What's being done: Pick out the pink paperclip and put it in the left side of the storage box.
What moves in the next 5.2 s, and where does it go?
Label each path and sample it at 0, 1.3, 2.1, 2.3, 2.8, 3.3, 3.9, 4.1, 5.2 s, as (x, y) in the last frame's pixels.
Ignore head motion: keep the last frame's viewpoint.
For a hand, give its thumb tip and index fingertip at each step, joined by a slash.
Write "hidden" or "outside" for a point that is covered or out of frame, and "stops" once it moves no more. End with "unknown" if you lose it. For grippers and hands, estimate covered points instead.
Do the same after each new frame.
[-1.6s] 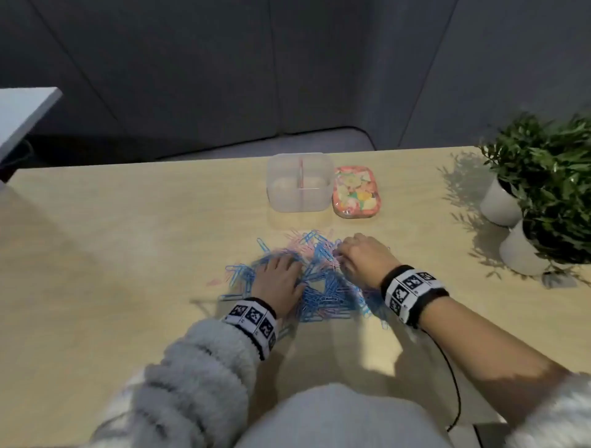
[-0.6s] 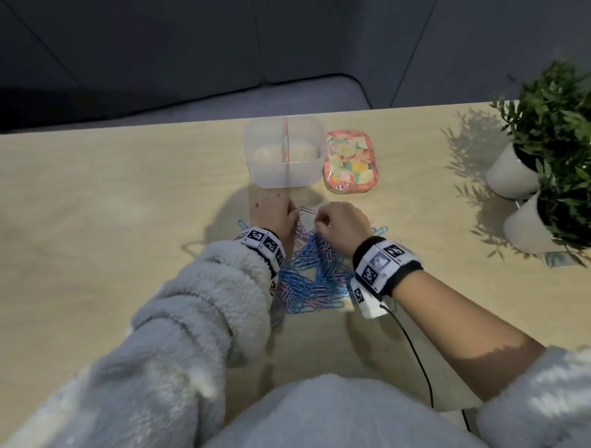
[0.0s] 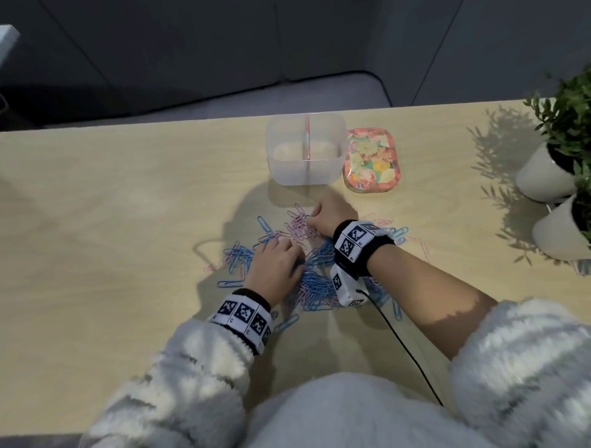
bunch of pink paperclips: (298, 224) (304, 228) (310, 195) (308, 158) (306, 141) hidden hidden hidden hidden
bunch of pink paperclips: hidden hidden hidden hidden hidden hidden (334, 225) (326, 221) (306, 227)
left hand: (306, 262)/(301, 256) (300, 240)/(299, 212) (291, 223)/(291, 224) (290, 224)/(292, 222) (282, 146)/(281, 146) (321, 209)/(320, 212) (288, 224)/(288, 218) (286, 228)/(288, 224) (291, 222)/(289, 221)
right hand: (308, 220)/(313, 221) (303, 242)/(316, 219) (306, 189)/(304, 194) (299, 143)/(302, 149) (316, 130)/(304, 135) (342, 241)/(337, 239) (339, 235)/(335, 224) (335, 224)/(331, 218) (310, 226)/(312, 225)

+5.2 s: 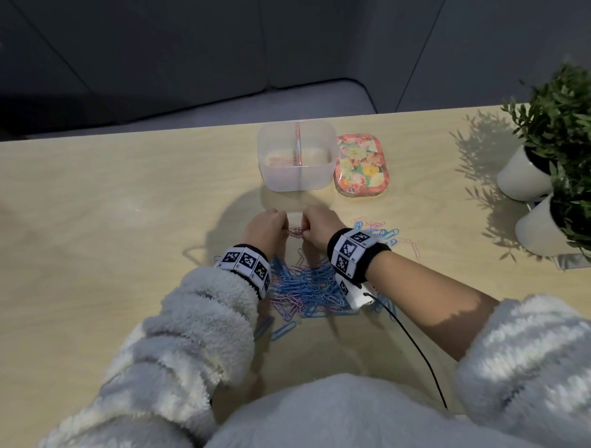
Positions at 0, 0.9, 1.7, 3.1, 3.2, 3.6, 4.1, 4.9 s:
bunch of pink paperclips: (300, 232) (295, 136) hidden hidden hidden hidden hidden hidden
small bunch of blue paperclips: hidden hidden hidden hidden hidden hidden (215, 259) (172, 276)
left hand: (285, 227)/(282, 227) (293, 232)/(292, 231) (283, 184)/(283, 188) (248, 267)/(249, 266) (230, 265)/(232, 264) (233, 258)/(230, 255) (202, 254)/(211, 251) (232, 266)/(227, 271)
right hand: (304, 231)/(306, 230) (305, 135)/(293, 139) (302, 253)/(312, 250) (288, 143)/(280, 142) (282, 155)/(272, 152) (247, 253)/(250, 250) (251, 258)/(253, 257) (294, 225)/(291, 222)

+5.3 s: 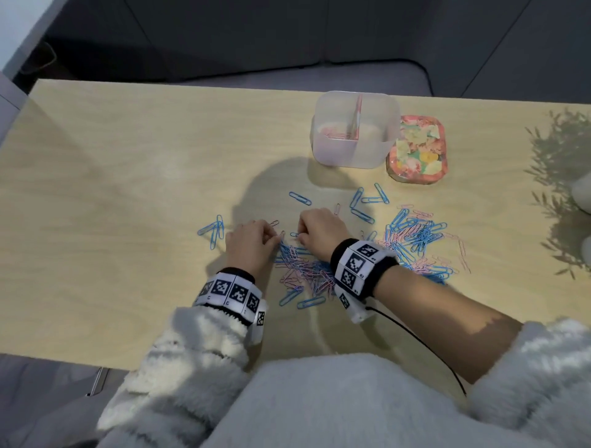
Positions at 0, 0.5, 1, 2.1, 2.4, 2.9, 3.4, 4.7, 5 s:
bunch of pink paperclips: hidden hidden hidden (313, 222) (313, 222) (313, 222) (313, 222) (319, 229) (345, 138)
left hand: (280, 236)/(275, 238) (263, 244)/(262, 244) (265, 257)/(265, 256) (311, 256)/(310, 253) (307, 257)/(307, 257) (299, 222)/(295, 219) (300, 237)/(278, 214) (306, 233)/(301, 230) (308, 232)/(304, 228)
right hand: (301, 233)/(301, 233) (296, 249)/(298, 251) (314, 248)/(316, 246) (328, 215)/(330, 218) (345, 242)/(344, 243) (331, 235)/(332, 233) (334, 200)/(331, 199) (326, 222)/(328, 221) (346, 143)/(352, 149)

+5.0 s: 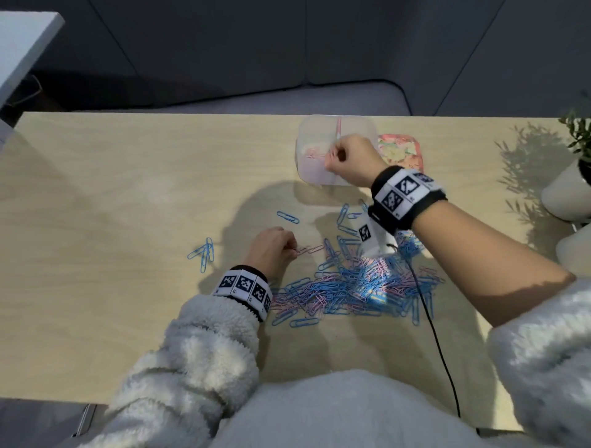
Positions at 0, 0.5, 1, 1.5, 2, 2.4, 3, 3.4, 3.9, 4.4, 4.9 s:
bunch of pink paperclips: hidden hidden hidden hidden hidden hidden (381, 230) (390, 236) (395, 234) (401, 231) (382, 198)
left hand: (297, 250)/(293, 246) (296, 244)/(295, 245) (322, 138)/(321, 143) (312, 227)/(312, 223) (318, 241)/(321, 239) (330, 254)/(329, 246) (324, 241)/(323, 240) (302, 236)/(311, 240) (321, 254)/(316, 256) (343, 220)/(334, 240) (345, 241)/(336, 243)
right hand: (328, 163)/(334, 169) (334, 136)/(334, 145) (358, 244)/(356, 248) (334, 250)/(341, 248) (382, 229)/(378, 228) (344, 257)/(355, 251) (378, 236)/(375, 229) (391, 229)/(378, 226) (375, 250)/(378, 253) (404, 239)/(396, 225) (372, 258)/(371, 257)

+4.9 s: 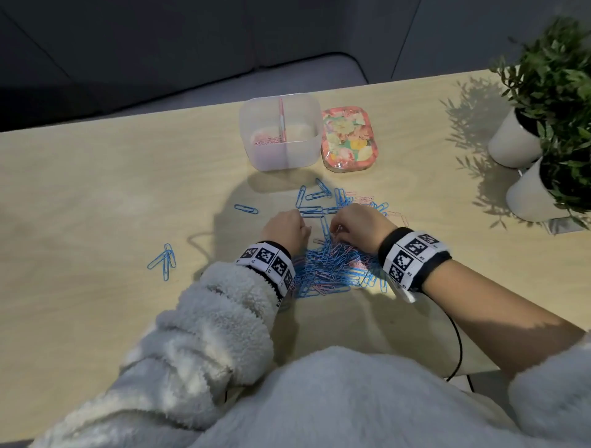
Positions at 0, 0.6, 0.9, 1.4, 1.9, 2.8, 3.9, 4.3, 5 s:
bunch of pink paperclips: (333, 174) (299, 131) (279, 107) hidden hidden hidden hidden hidden hidden
left hand: (307, 223)/(298, 227) (263, 127)/(262, 123) (243, 154)/(259, 132) (283, 243)/(300, 242) (322, 246)/(331, 239) (316, 222)/(317, 209) (351, 221)/(341, 217) (348, 210)/(345, 210) (344, 183)/(342, 175)
right hand: (335, 236)/(335, 235) (330, 186)/(331, 188) (275, 103)/(287, 104) (266, 113)/(248, 111) (374, 219)/(364, 221) (373, 224)/(374, 225) (376, 232)/(381, 236) (392, 211)/(381, 207) (394, 220)/(389, 217)

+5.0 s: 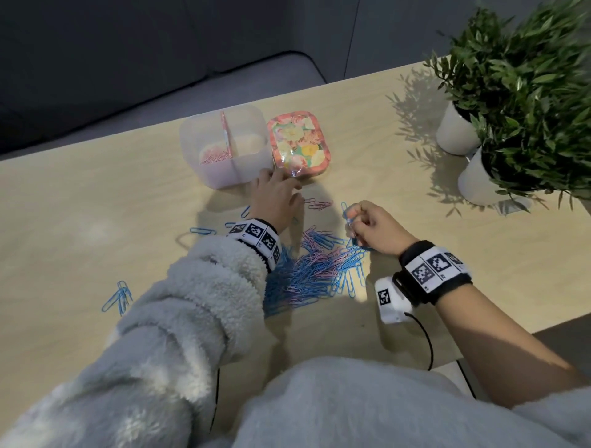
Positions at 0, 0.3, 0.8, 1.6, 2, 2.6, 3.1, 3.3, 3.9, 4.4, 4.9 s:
bunch of pink paperclips: hidden hidden hidden hidden (335, 223) (314, 212) (215, 138) hidden hidden hidden hidden
blue paperclip: hidden hidden hidden hidden hidden hidden hidden hidden (358, 218) (360, 223) (399, 229)
left hand: (299, 192)/(297, 184) (317, 202)/(316, 199) (295, 205)/(298, 201) (272, 216)/(270, 239) (275, 252)/(273, 250) (264, 253)/(262, 254) (237, 233)/(232, 237) (214, 190)/(209, 194) (206, 141)/(209, 134) (347, 253)/(355, 240) (350, 244)/(352, 229)
right hand: (354, 223)/(348, 220) (332, 218)/(336, 226) (336, 228)/(339, 234) (319, 223)/(323, 225) (324, 210)/(317, 215) (303, 221)/(308, 228) (215, 131)/(208, 126) (208, 127)/(202, 125) (387, 193)/(376, 196) (358, 227)/(366, 232) (398, 223)/(402, 229)

